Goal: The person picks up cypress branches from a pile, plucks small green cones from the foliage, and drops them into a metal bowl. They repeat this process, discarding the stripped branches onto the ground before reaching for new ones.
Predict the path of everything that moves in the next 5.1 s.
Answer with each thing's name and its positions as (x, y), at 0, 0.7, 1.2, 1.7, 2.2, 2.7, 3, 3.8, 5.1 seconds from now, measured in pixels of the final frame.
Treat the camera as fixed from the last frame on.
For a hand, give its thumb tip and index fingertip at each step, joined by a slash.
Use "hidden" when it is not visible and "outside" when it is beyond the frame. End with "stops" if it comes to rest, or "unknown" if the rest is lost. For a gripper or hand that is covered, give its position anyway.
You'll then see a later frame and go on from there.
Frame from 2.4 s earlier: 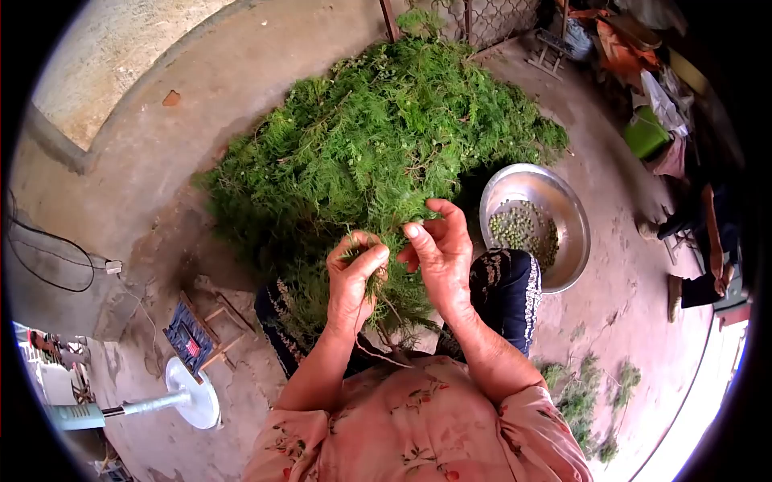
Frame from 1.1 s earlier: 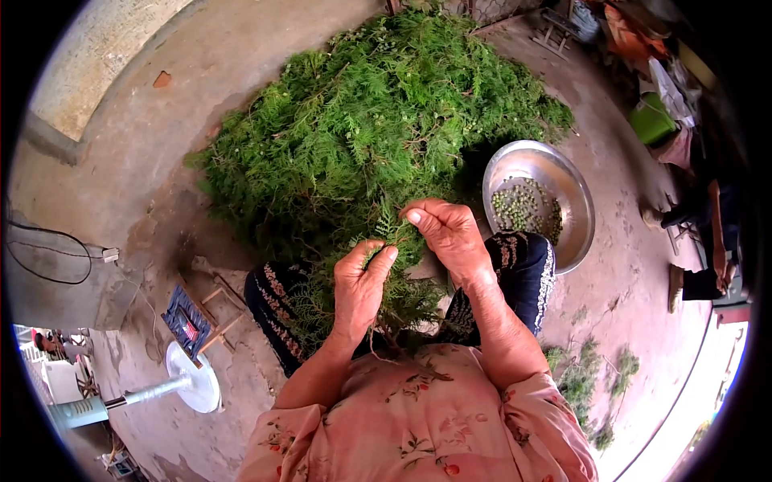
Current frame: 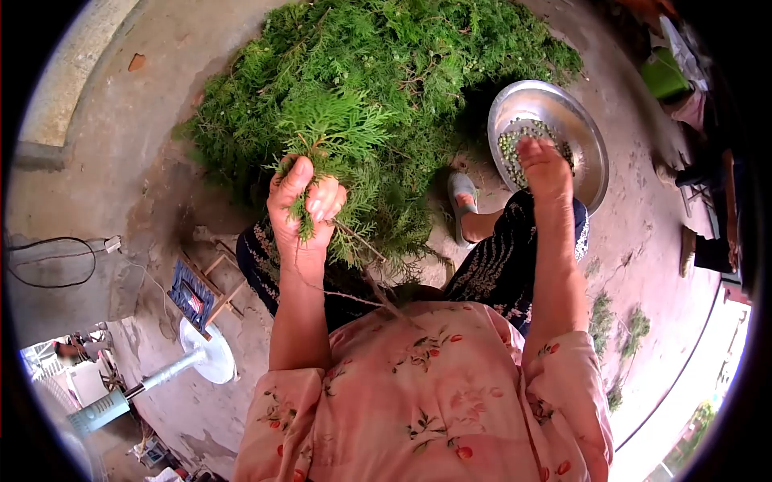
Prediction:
leafy cypress branch: (338, 193) (335, 203) (335, 181) (337, 175) (314, 160) (322, 175) (323, 177) (294, 185) (322, 152)
left hand: (299, 160)/(309, 172) (273, 167)/(306, 155) (243, 198)/(257, 172) (335, 183)/(330, 182) (288, 168)/(283, 167) (271, 174)/(284, 175) (264, 178)/(280, 169) (259, 176)/(284, 179) (365, 212)/(321, 160)
right hand: (544, 142)/(533, 141) (364, 197)/(362, 198) (400, 142)/(402, 133) (367, 139)/(371, 139) (368, 104)/(369, 104) (381, 187)/(368, 157) (378, 189)/(392, 178) (389, 173)/(397, 168) (358, 169)/(354, 155)

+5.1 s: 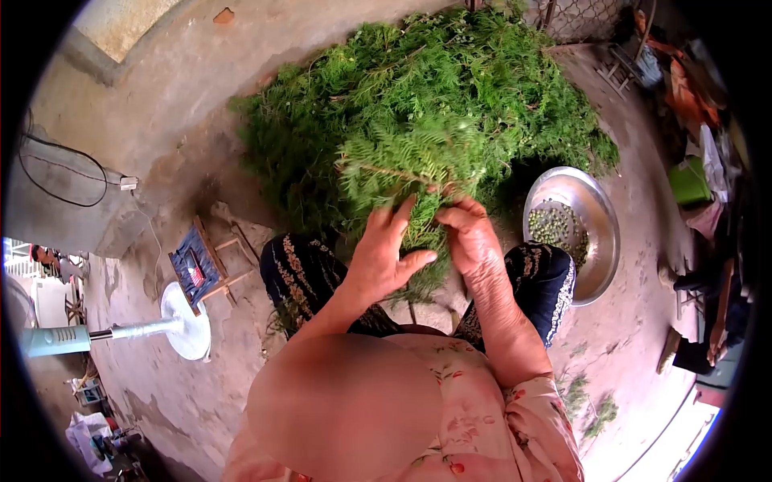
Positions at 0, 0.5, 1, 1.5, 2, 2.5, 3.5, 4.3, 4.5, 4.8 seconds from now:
leafy cypress branch: (413, 187) (454, 184) (461, 191) (463, 209) (453, 206) (459, 199) (460, 210) stops
left hand: (433, 253)/(409, 194) (400, 327)/(399, 305) (339, 253)/(342, 238) (419, 270)/(418, 258) (406, 258)/(408, 250) (361, 263)/(364, 254) (397, 254)/(416, 242) (397, 245)/(416, 242) (396, 245)/(415, 245) (386, 242)/(399, 241)
right hand: (439, 214)/(438, 200) (487, 197)/(494, 184) (500, 199)/(494, 173) (506, 203)/(493, 175) (498, 203)/(481, 181) (503, 193)/(486, 181) (503, 190)/(480, 185) (497, 197)/(483, 185) stops

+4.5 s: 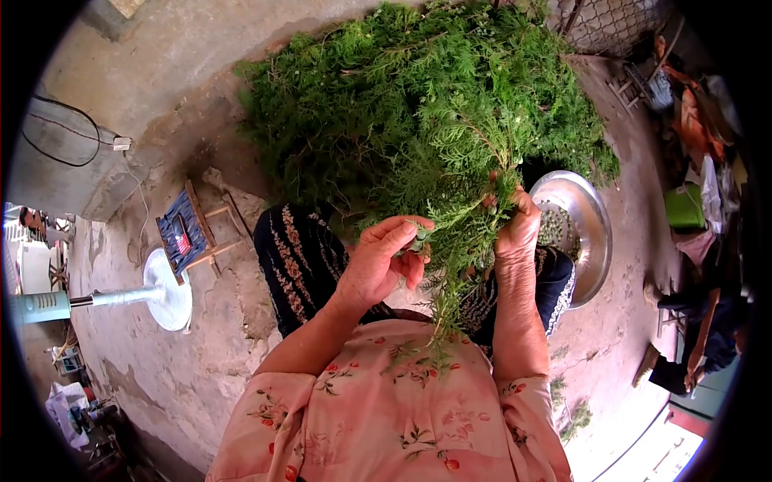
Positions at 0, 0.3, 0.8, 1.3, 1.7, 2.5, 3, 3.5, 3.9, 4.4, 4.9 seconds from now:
leafy cypress branch: (466, 196) (466, 196) (487, 186) (457, 206) (494, 192) (488, 191) (483, 195) (501, 192) (516, 196) (525, 247) (535, 251)
handful of small green cones: hidden hidden (384, 217) (555, 203) hidden hidden hidden hidden hidden hidden hidden
left hand: (410, 224)/(428, 227) (397, 221)/(410, 221) (376, 199)/(390, 196) (569, 168)/(554, 186) (471, 141)/(468, 143) (476, 189)/(461, 170) (453, 169)/(448, 169) (469, 167)/(469, 166) (478, 173)/(479, 180) (498, 208)/(495, 215) (519, 225)/(505, 229)
right hand: (510, 189)/(496, 175) (512, 185)/(496, 175) (519, 188)/(514, 183) (472, 209)/(469, 209) (481, 205)/(478, 211) (457, 225)/(457, 216) (457, 227)/(470, 208) (478, 232)/(484, 218) (501, 239)/(508, 230) (522, 220)/(545, 191) (524, 230)/(533, 205)

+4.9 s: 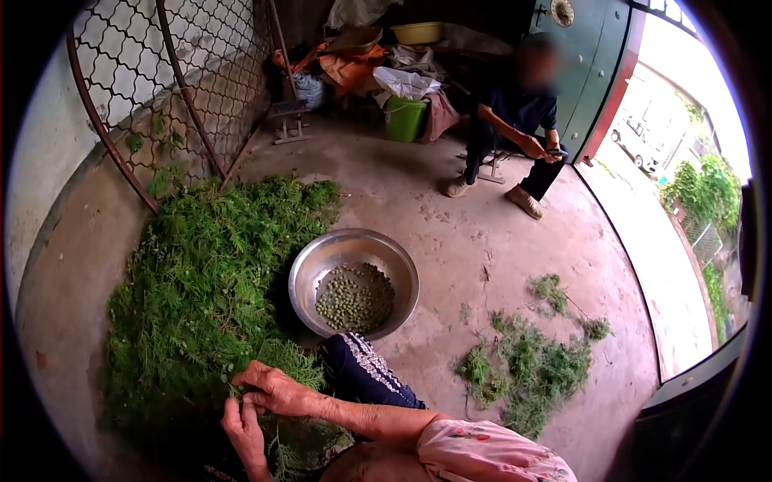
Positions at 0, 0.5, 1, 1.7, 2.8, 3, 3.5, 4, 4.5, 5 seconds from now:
leafy cypress branch: (275, 392) (276, 402) (277, 402) (269, 397) (243, 418) (242, 417) (243, 420) (247, 422) (243, 426) (245, 431)
left hand: (247, 398)/(248, 407) (246, 401)/(251, 413) (247, 405)/(252, 416) (241, 400)/(245, 399) (223, 411)/(238, 407) (241, 411)/(236, 406) (243, 419)/(236, 409) (245, 418)/(252, 420) (239, 424)/(247, 418) (246, 426)/(254, 437)
right hand: (251, 397)/(237, 381) (247, 403)/(247, 393) (248, 397)/(248, 398) (257, 371)/(252, 374) (247, 376)/(234, 378) (247, 382)/(234, 369) (249, 373)/(240, 369) (241, 409)/(240, 407) (249, 384)/(244, 389) (238, 414)/(228, 404)

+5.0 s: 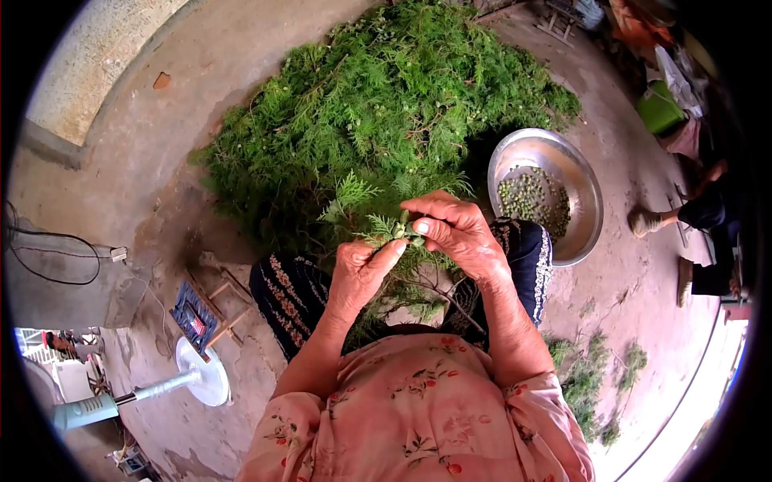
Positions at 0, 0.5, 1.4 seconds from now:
right hand: (418, 227)/(408, 206) (425, 207)/(425, 204) (397, 237)/(395, 229)

